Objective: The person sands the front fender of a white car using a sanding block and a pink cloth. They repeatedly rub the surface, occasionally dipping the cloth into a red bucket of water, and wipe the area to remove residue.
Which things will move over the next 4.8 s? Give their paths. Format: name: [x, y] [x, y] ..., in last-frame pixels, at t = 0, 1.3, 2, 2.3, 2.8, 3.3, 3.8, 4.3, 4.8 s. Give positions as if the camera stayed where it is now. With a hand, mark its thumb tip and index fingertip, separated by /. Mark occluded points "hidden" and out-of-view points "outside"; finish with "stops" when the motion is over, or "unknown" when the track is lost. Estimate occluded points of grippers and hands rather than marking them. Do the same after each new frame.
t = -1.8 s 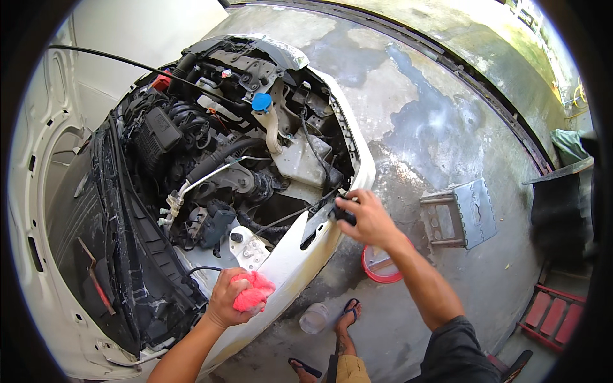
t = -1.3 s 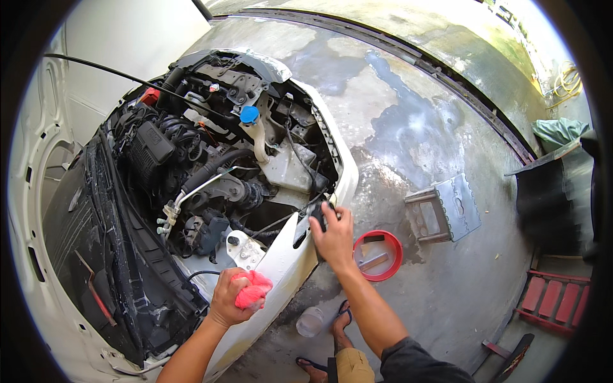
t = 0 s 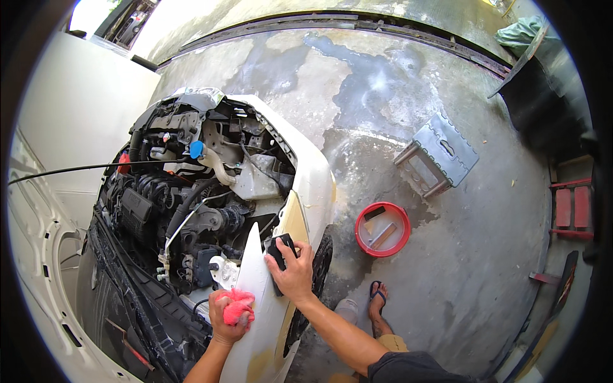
black sanding block: [281, 257] [292, 207] [293, 200] [298, 192] [285, 253] [304, 185] [293, 212] [286, 219] [274, 252]
right hand: [268, 248]/[278, 231] [282, 217]/[298, 203] [282, 208]/[299, 190] [283, 207]/[298, 187] [280, 242]/[287, 210] [293, 193]/[303, 171] [288, 222]/[287, 194] [274, 236]/[285, 209] [265, 267]/[279, 242]

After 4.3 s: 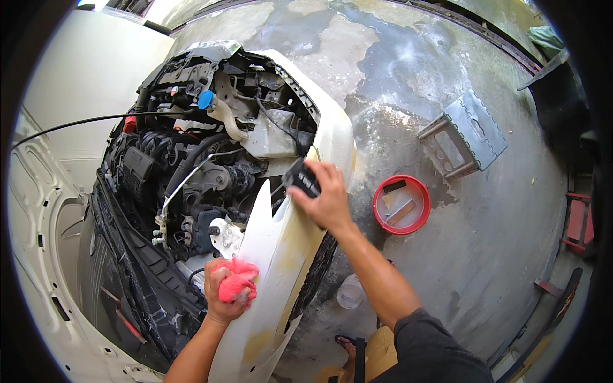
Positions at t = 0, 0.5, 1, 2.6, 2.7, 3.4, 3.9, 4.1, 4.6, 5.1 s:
black sanding block: [303, 180] [286, 217] [272, 270] [298, 174] [297, 174] [303, 196] [347, 239] [408, 258] [479, 290] [459, 297]
pink cloth: [238, 281] [236, 279] [226, 282] [232, 283] [233, 283] [233, 279] [257, 264] [307, 194] [300, 145] [245, 309]
left hand: [252, 289]/[231, 273] [246, 291]/[227, 271] [225, 294]/[216, 267] [239, 293]/[224, 275] [240, 293]/[225, 274] [240, 288]/[224, 270] [266, 269]/[264, 251] [317, 200]/[319, 172] [302, 149]/[317, 134] [259, 324]/[262, 315]
right hand: [287, 199]/[303, 168] [273, 234]/[292, 206] [256, 269]/[279, 240] [291, 164]/[318, 155] [292, 161]/[318, 152] [314, 172]/[330, 180] [362, 219]/[359, 216] [420, 238]/[418, 237] [493, 275]/[488, 274] [475, 279]/[470, 276]

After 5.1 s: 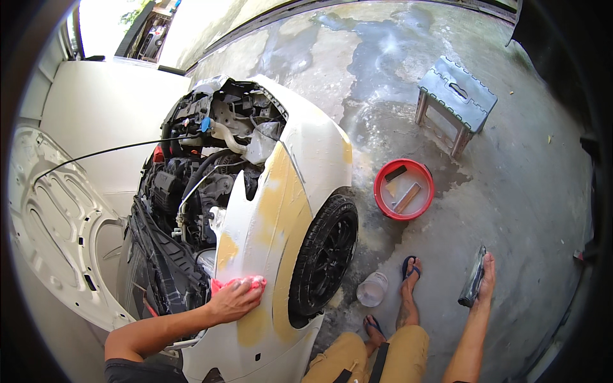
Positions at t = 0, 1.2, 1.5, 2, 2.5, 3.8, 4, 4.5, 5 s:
black sanding block: [473, 278] [375, 274] [394, 251] [438, 185] [403, 182] [270, 197] [269, 197] stops
pink cloth: [239, 286] [352, 283] [374, 261] [420, 205] [424, 199] [411, 198] stops
left hand: [251, 301]/[255, 293] [368, 258]/[368, 236] [386, 242]/[380, 220] [417, 187]/[415, 182] [413, 190]/[413, 192] [280, 204]/[283, 183] [276, 208]/[284, 186] [288, 199]/[287, 185] [284, 200]/[285, 186]
right hand: [488, 254]/[483, 252] [379, 248]/[382, 238] [409, 233]/[386, 226] [436, 176]/[432, 186] [411, 190]/[410, 181] [408, 199]/[406, 194] stops

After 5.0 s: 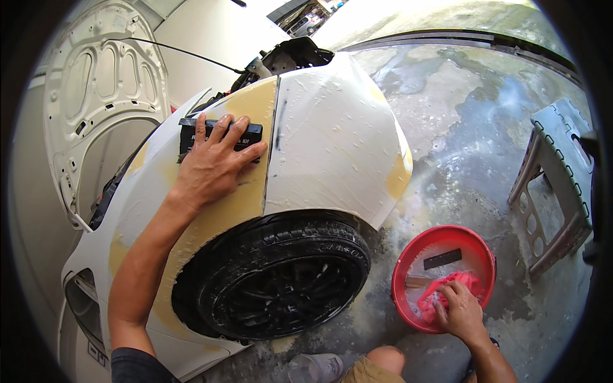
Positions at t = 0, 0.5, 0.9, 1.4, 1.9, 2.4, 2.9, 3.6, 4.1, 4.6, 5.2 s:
black sanding block: [221, 142] [230, 153] [227, 163] [232, 131] [223, 162] [226, 157] [227, 150] [237, 90] [233, 132] [231, 150] [229, 142]
left hand: [249, 164]/[261, 146] [254, 174]/[266, 141] [255, 185]/[262, 159] [258, 149]/[269, 124] [257, 173]/[264, 150] [261, 168]/[269, 142] [256, 164]/[263, 140] [256, 113]/[267, 96] [263, 159]/[276, 147] [261, 165]/[274, 154] [255, 170]/[268, 161]

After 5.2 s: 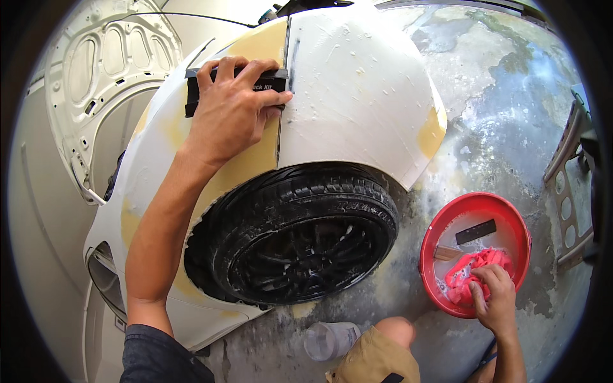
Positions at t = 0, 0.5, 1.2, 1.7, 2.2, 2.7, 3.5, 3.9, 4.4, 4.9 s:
black sanding block: [236, 90] [235, 88] [246, 106] [449, 220] [480, 256] [494, 244] [318, 63] [286, 56] [285, 72] [291, 62]
left hand: [268, 118]/[282, 107] [270, 111]/[285, 98] [279, 119]/[293, 108] [456, 239]/[458, 209] [400, 124]/[367, 73] [313, 149]/[264, 179] [295, 125]/[279, 155] [294, 125]/[281, 155] [304, 125]/[282, 155] [304, 125]/[278, 153]
right hand: [473, 287]/[476, 276] [473, 288]/[476, 276] [466, 284]/[469, 273] [455, 295]/[479, 266] [477, 276]/[486, 247] [490, 274]/[492, 246] [354, 79]/[298, 74] [310, 57]/[287, 82] [310, 79]/[288, 98] [317, 69]/[297, 90]

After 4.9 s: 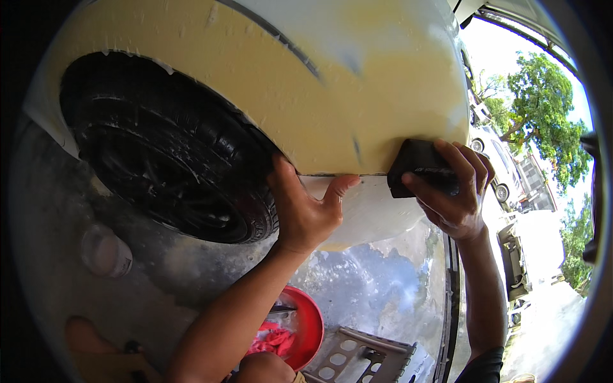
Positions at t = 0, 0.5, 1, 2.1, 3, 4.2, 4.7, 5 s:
black sanding block: [426, 169] [363, 169] [378, 178] [358, 188] [308, 156] [130, 42] [189, 72] [252, 120]
left hand: [350, 175]/[306, 142] [280, 176]/[287, 163] [84, 215]/[82, 197] [104, 248]/[100, 225] [103, 249]/[102, 225] stops
right hand: [413, 190]/[398, 179] [367, 191]/[363, 163] [348, 170]/[350, 118] [351, 179]/[332, 161] [279, 179]/[270, 138] [142, 96]/[139, 39] [183, 118]/[158, 53] [243, 132]/[219, 81]

